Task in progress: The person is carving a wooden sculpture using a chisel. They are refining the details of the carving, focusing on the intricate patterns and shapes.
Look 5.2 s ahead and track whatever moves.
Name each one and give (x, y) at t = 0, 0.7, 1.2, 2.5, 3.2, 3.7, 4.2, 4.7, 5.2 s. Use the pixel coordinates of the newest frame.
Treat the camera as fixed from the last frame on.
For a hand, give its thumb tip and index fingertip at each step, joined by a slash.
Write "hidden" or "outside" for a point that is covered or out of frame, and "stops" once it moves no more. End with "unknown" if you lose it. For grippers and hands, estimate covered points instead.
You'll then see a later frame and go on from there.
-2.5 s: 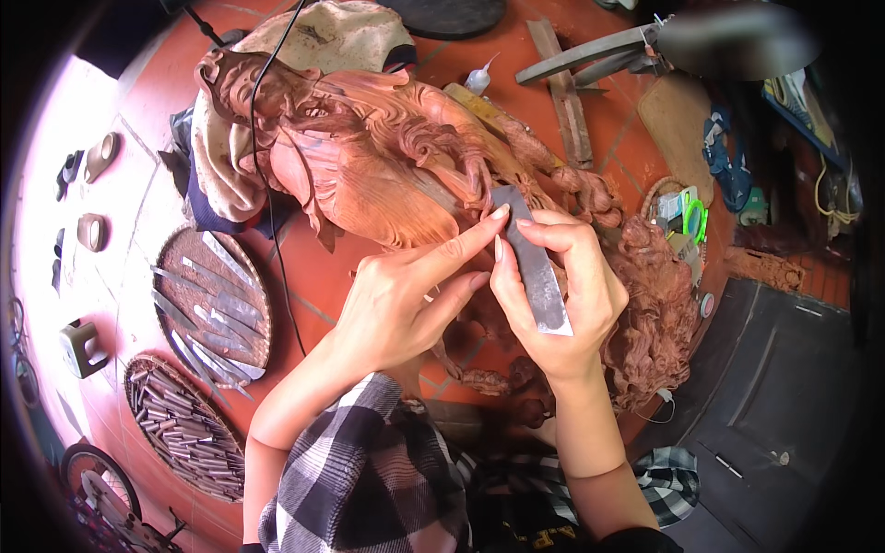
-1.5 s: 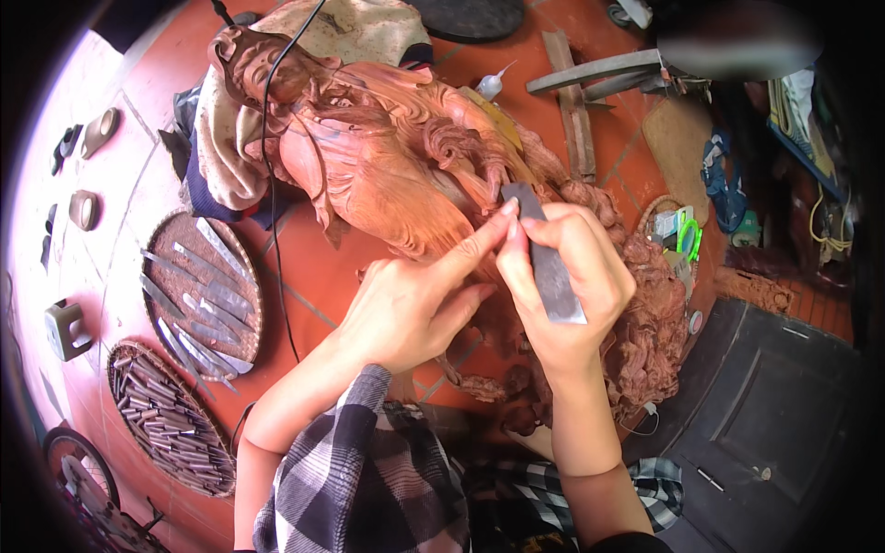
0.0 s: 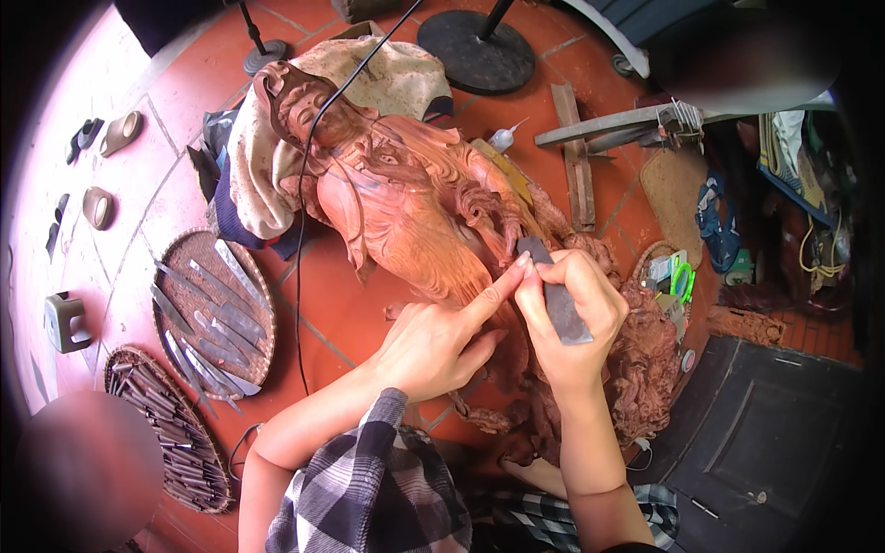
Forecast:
short wide flat steel scraper blade: (556, 292) (553, 291) (550, 292) (533, 314) (540, 300) (539, 298) (549, 294) stops
right hand: (530, 270)/(548, 282) (529, 271)/(550, 284) (527, 276)/(544, 285) (512, 303)/(526, 308) (519, 287)/(536, 296) (520, 288)/(535, 295) (525, 285)/(543, 292) stops

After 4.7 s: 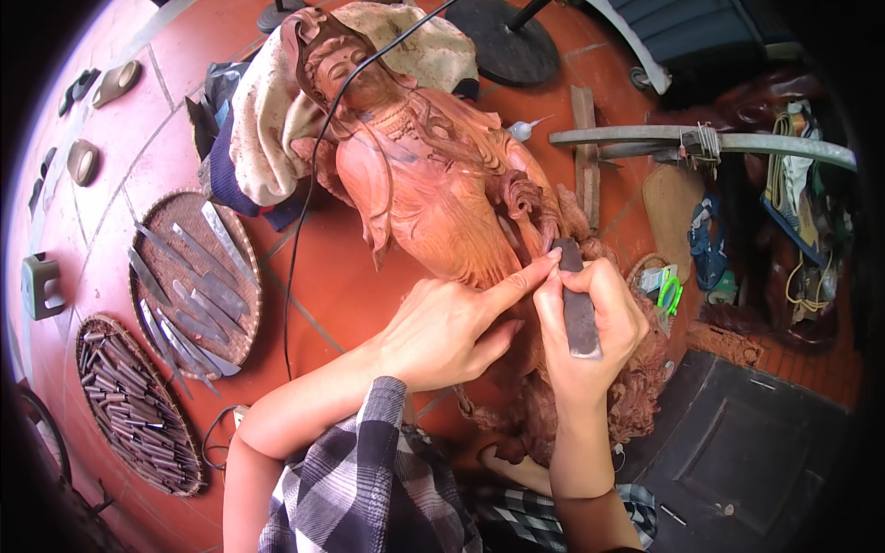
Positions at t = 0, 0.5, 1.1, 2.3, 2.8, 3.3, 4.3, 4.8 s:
short wide flat steel scraper blade: (577, 299) (579, 299) (582, 321) (556, 378) (535, 378) (617, 367) (620, 308) (632, 279)
left hand: (506, 334)/(547, 252) (505, 339)/(547, 256) (499, 340)/(548, 266) (514, 407)/(504, 407) (488, 419)/(478, 417) (469, 400)/(472, 391) (344, 278)/(349, 271) (346, 282)/(352, 280)
right hand: (551, 280)/(572, 290) (553, 280)/(576, 291) (555, 296)/(578, 310) (536, 370)/(562, 346) (515, 385)/(536, 358) (644, 359)/(579, 323) (595, 294)/(605, 285) (612, 267)/(612, 261)

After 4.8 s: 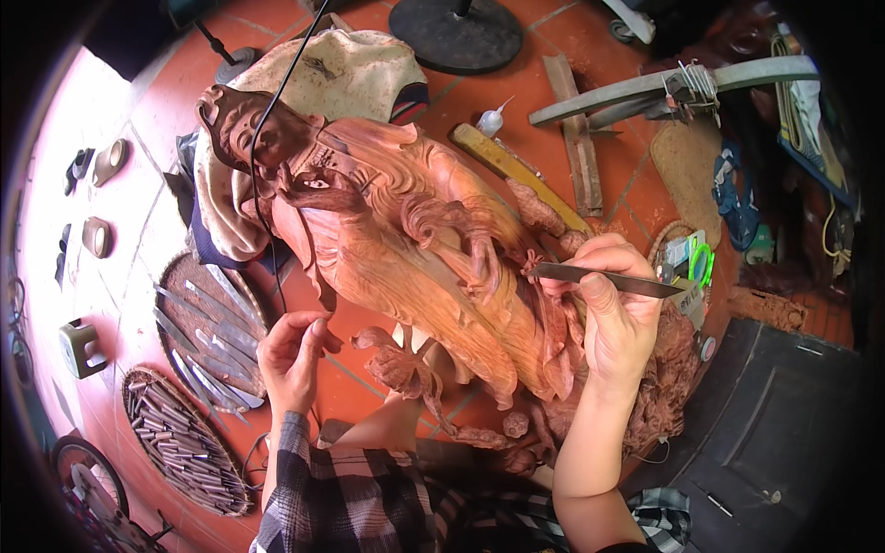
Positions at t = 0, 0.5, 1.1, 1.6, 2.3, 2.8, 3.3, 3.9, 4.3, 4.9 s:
short wide flat steel scraper blade: (606, 281) (627, 310) (696, 319) (635, 215) (605, 211) (565, 186) (516, 200) (517, 240) (605, 273) hidden
left hand: (319, 320)/(326, 316) (323, 321)/(331, 315) (321, 320)/(329, 312) (318, 337)/(323, 330) (291, 371)/(287, 351) (324, 356)/(321, 332) (317, 359)/(321, 337) (333, 347)/(332, 327) (432, 353)/(411, 315) (211, 276)/(213, 277)
right hand: (576, 270)/(578, 262) (603, 318)/(606, 291) (658, 335)/(679, 334) (610, 232)/(603, 242) (590, 242)/(573, 238) (551, 233)/(527, 156) (501, 226)/(504, 197) (499, 234)/(511, 226) (563, 292)/(564, 279) (510, 346)/(498, 334)

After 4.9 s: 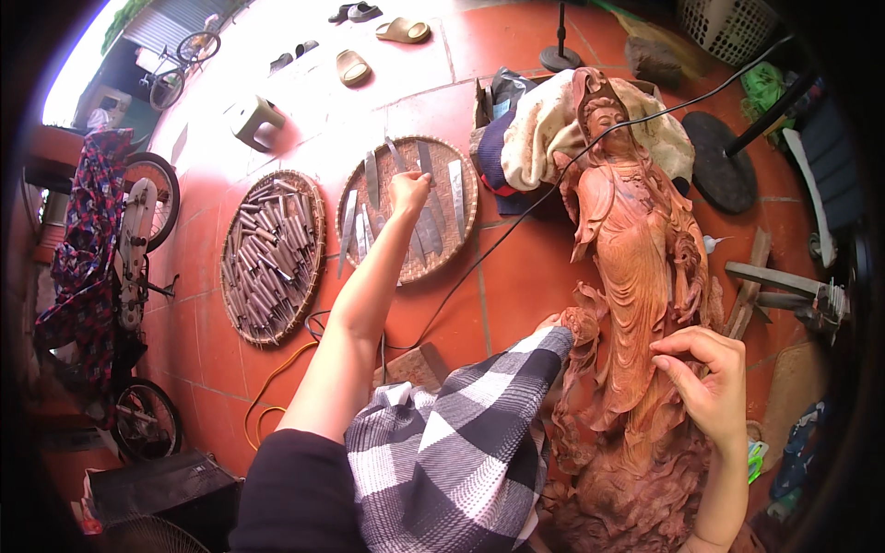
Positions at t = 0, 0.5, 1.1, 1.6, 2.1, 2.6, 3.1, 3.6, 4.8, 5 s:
long narrow steel carving chisel: hidden hidden (709, 336) (756, 354) (745, 335) (716, 370) (718, 377) (691, 400) (670, 402) (669, 397)
left hand: (429, 175)/(428, 178) (332, 232)/(317, 235) (696, 381)/(687, 363) (599, 426)/(606, 411) (590, 408)/(597, 400) (593, 403)/(595, 398) (595, 400)/(598, 398) (600, 399)/(603, 394) (676, 348)/(681, 349) (671, 336)/(679, 337)
right hand: (662, 362)/(664, 347) (666, 367)/(665, 359) (711, 321)/(740, 285) (736, 317)/(725, 292) (703, 287)/(707, 282) (686, 308)/(692, 299) (686, 315)/(693, 306) (686, 328)/(693, 324) (677, 367)/(691, 340) (678, 359)/(695, 328)

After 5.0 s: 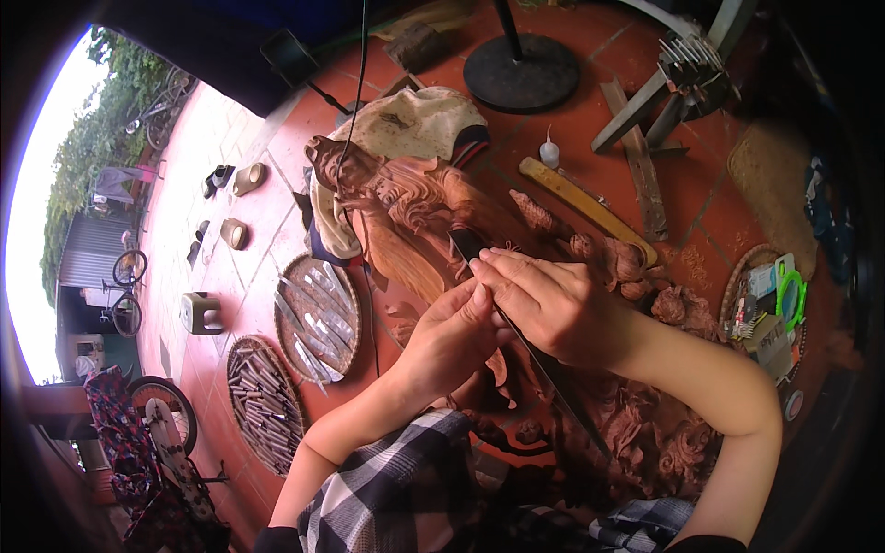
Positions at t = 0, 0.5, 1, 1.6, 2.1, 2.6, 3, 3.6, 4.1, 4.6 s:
long narrow steel carving chisel: (528, 341) (531, 345) (530, 359) (531, 371) (586, 311) (560, 311) (543, 305) stops
left hand: (469, 291)/(510, 275) (473, 285)/(515, 275) (474, 299)/(522, 289) (467, 298)/(518, 286) (535, 290)/(562, 281) (534, 296)/(567, 285) (527, 301)/(553, 285) (523, 313)/(543, 295) (526, 328)/(554, 309) (534, 350)/(528, 311)
right hand: (501, 302)/(491, 263) (506, 305)/(484, 268) (511, 319)/(491, 282) (513, 323)/(492, 285) (555, 292)/(517, 259) (536, 312)/(534, 305) (532, 312)/(525, 297) (520, 324)/(514, 298) (525, 329)/(515, 307) (531, 327)/(527, 306)

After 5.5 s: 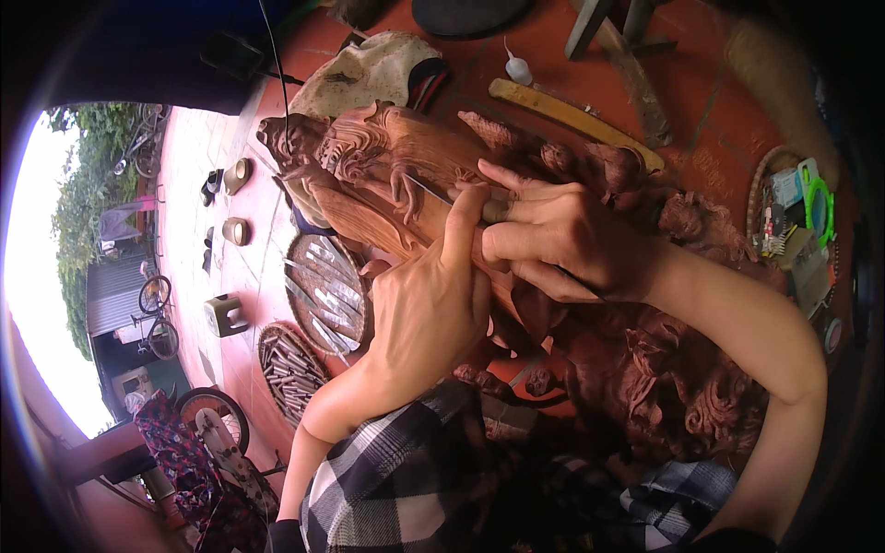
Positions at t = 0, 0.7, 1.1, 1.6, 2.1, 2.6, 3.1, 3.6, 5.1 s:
long narrow steel carving chisel: (505, 235) (522, 251) (517, 254) (522, 244) (528, 241) (541, 246) (544, 233) (559, 224) (556, 213)
left hand: (481, 258)/(471, 181) (481, 263)/(469, 190) (477, 258)/(465, 183) (478, 257)/(460, 171) (480, 255)/(470, 172) (492, 255)/(471, 181) (495, 252)/(474, 173) (499, 249)/(485, 170) (496, 240)/(483, 169)
right hand: (508, 263)/(504, 253) (516, 267)/(512, 264) (503, 266)/(502, 251) (501, 258)/(497, 242) (511, 252)/(504, 247) (519, 245)/(512, 260) (515, 228)/(510, 241) (521, 232)/(512, 237) (511, 225)/(504, 237)

